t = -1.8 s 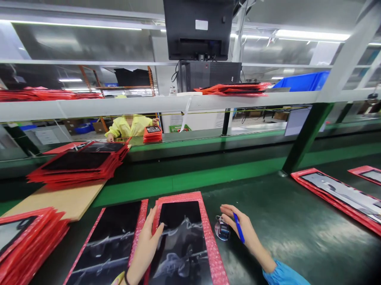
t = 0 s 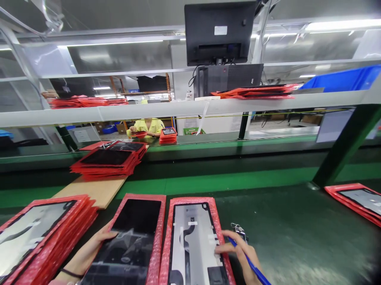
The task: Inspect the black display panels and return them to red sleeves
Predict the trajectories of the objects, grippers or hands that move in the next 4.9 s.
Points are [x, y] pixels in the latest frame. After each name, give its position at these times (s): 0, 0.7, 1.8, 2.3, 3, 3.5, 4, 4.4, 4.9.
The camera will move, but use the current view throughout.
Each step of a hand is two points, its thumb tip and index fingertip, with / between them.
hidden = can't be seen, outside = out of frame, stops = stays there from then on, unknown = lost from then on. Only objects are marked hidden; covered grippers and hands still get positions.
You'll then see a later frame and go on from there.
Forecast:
blue pen: [253, 268] [235, 263] [252, 257] [267, 227] [262, 224] [245, 243] [229, 239] [247, 224] [245, 209]
black display panel: [127, 245] [124, 220] stops
red bubble-wrap sleeve: [131, 242] [124, 213] stops
black display panel: [195, 245] [195, 245] [194, 244] [190, 212] [184, 204] [178, 205] [179, 206] [179, 205] [180, 185]
left hand: [122, 232]/[127, 214] [130, 227]/[128, 219] [184, 229]/[183, 214] [172, 191]/[165, 175] [165, 189]/[159, 176] [160, 192]/[152, 176] [161, 191]/[153, 176] [163, 189]/[158, 175] [171, 199]/[172, 194]
right hand: [236, 244]/[220, 234] [208, 256]/[220, 267] [220, 237]/[217, 241] [230, 204]/[220, 201] [217, 203]/[212, 210] [214, 233]/[197, 207] [204, 233]/[203, 216] [211, 209]/[198, 210] [221, 196]/[221, 172]

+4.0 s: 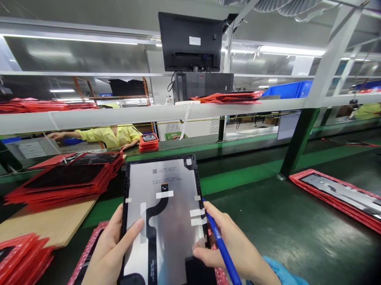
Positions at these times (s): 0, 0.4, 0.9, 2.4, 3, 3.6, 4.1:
blue pen: [224, 251] [240, 231] [236, 215] [244, 240] [220, 256] [243, 246] [235, 244]
black display panel: [166, 225] [166, 225] [166, 199] [178, 212] [143, 203] [149, 222] [150, 226]
left hand: [142, 212]/[132, 193] [145, 208]/[138, 191] [156, 218]/[157, 212] [129, 211]/[129, 208] [97, 215]/[96, 213] [101, 210]/[101, 217] [104, 213]/[104, 222]
right hand: [197, 251]/[194, 231] [203, 222]/[189, 225] [212, 205]/[209, 178] [228, 237]/[203, 213] [187, 268]/[181, 203] [201, 245]/[194, 222] [196, 241]/[195, 242]

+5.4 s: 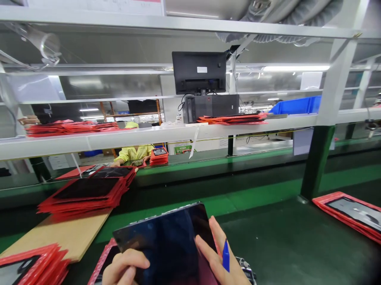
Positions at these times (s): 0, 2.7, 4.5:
blue pen: [226, 257] [248, 229] [234, 221]
black display panel: [168, 250] [192, 254] [196, 264]
right hand: outside/[205, 263] [221, 219]/[228, 210] [211, 218]/[218, 205]

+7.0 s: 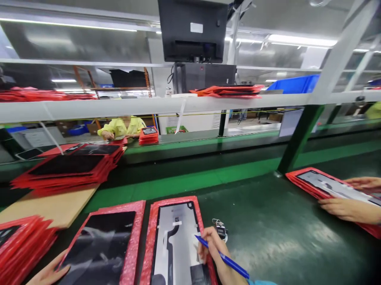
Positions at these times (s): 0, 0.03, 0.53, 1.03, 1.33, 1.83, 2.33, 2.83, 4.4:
blue pen: [225, 259] [223, 260] [218, 264] [220, 256] [221, 249] [253, 236] [240, 228] [229, 223] [229, 227]
black display panel: [179, 245] [179, 245] [179, 245] [177, 249] [178, 246] [169, 224] [163, 210] [163, 207] [174, 197]
right hand: [207, 238]/[200, 239] [203, 239]/[199, 244] [192, 256]/[202, 268] [192, 249]/[204, 261] [197, 237]/[199, 252] [219, 201]/[210, 207] [196, 206]/[195, 208] [190, 196]/[195, 207] [201, 218]/[196, 186]

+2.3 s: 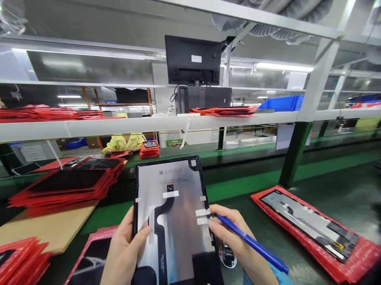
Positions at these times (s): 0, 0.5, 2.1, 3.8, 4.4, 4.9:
blue pen: [252, 243] [240, 238] [241, 243] [244, 253] [225, 263] [209, 250]
black display panel: [175, 226] [173, 224] [185, 213] [152, 232] [162, 236] [166, 238]
left hand: [152, 216]/[146, 199] [151, 221]/[141, 204] [154, 224]/[157, 232] [103, 217]/[102, 221] [105, 218]/[128, 227] [109, 227]/[128, 235]
right hand: [208, 221]/[206, 224] [200, 211]/[205, 223] [214, 233]/[205, 201] [201, 236]/[197, 238] [188, 252]/[184, 234] [181, 275]/[202, 206]

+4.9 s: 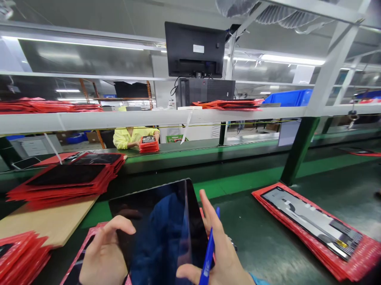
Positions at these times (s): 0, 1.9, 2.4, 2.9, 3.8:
blue pen: [210, 250] [253, 248] [239, 225] [235, 217] [235, 199]
black display panel: [164, 237] [184, 236] [202, 237] [195, 238] [185, 249]
left hand: [103, 226]/[124, 233] [156, 253]/[157, 252] unknown
right hand: [180, 275]/[202, 204] [230, 239]/[241, 248] [219, 208]/[229, 204] [212, 201]/[223, 200] [212, 197]/[217, 191]

